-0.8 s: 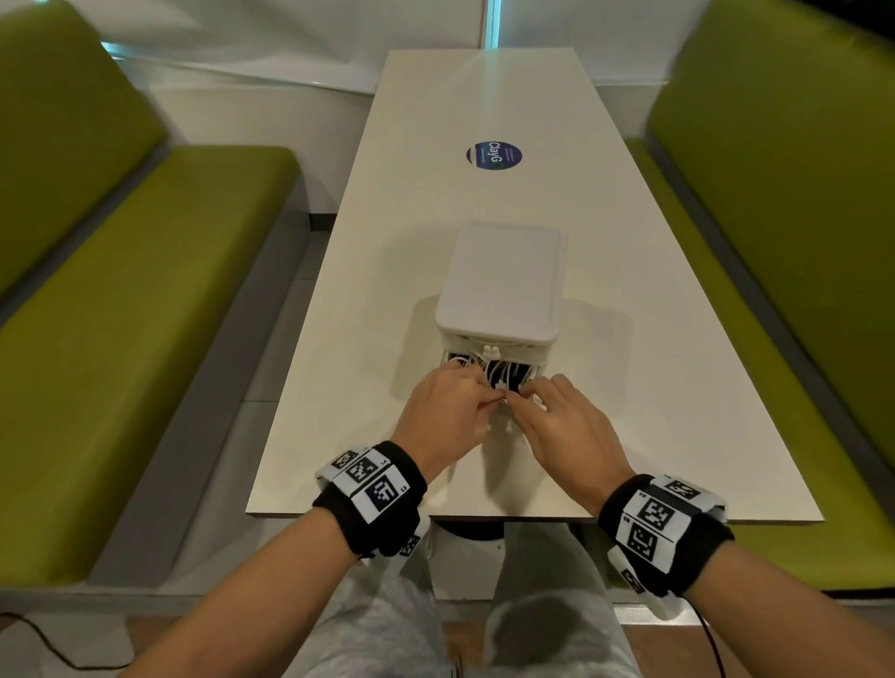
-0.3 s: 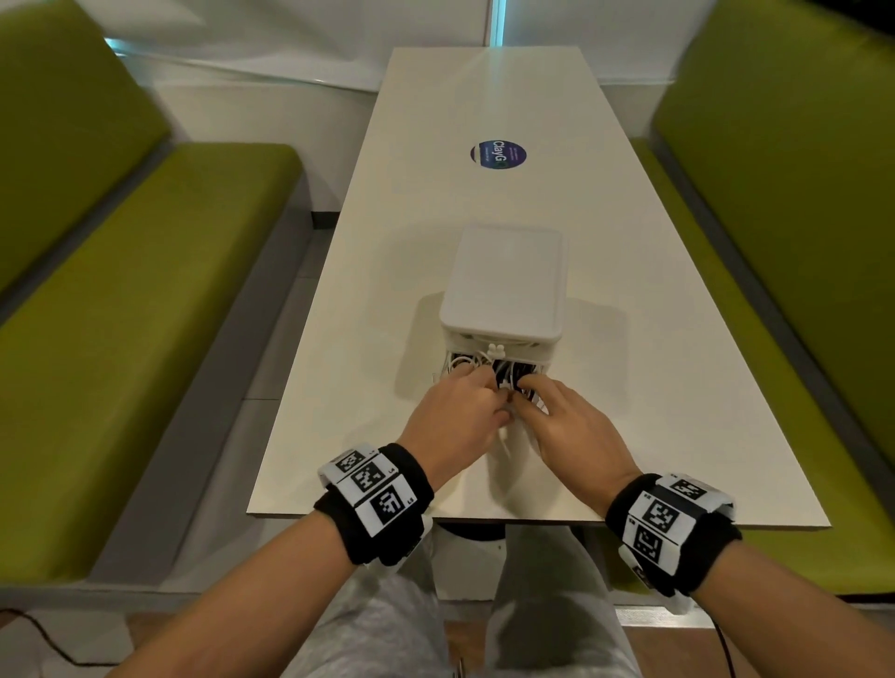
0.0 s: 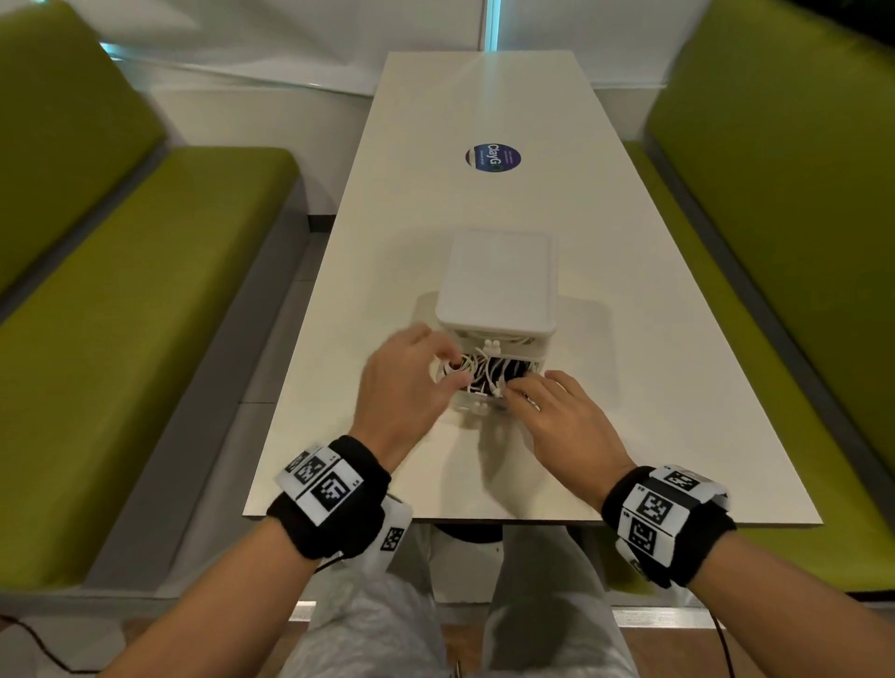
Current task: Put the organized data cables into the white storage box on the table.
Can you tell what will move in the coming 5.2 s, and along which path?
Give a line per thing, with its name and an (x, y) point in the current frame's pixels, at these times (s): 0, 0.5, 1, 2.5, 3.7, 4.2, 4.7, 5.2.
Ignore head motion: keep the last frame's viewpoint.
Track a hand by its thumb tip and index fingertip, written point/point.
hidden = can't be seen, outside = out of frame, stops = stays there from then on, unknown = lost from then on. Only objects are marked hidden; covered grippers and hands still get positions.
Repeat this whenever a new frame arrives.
left hand: (474, 380)/(461, 359) (476, 404)/(453, 305) (476, 382)/(451, 313) (477, 371)/(449, 315) (467, 354)/(434, 291) (483, 362)/(438, 289) (491, 368)/(439, 286) (474, 375)/(427, 320)
right hand: (539, 423)/(514, 398) (547, 407)/(514, 392) (552, 379)/(518, 343) (521, 361)/(547, 312) (533, 371)/(540, 337) (506, 363)/(538, 333) (513, 367)/(545, 344) (532, 359)/(560, 336)

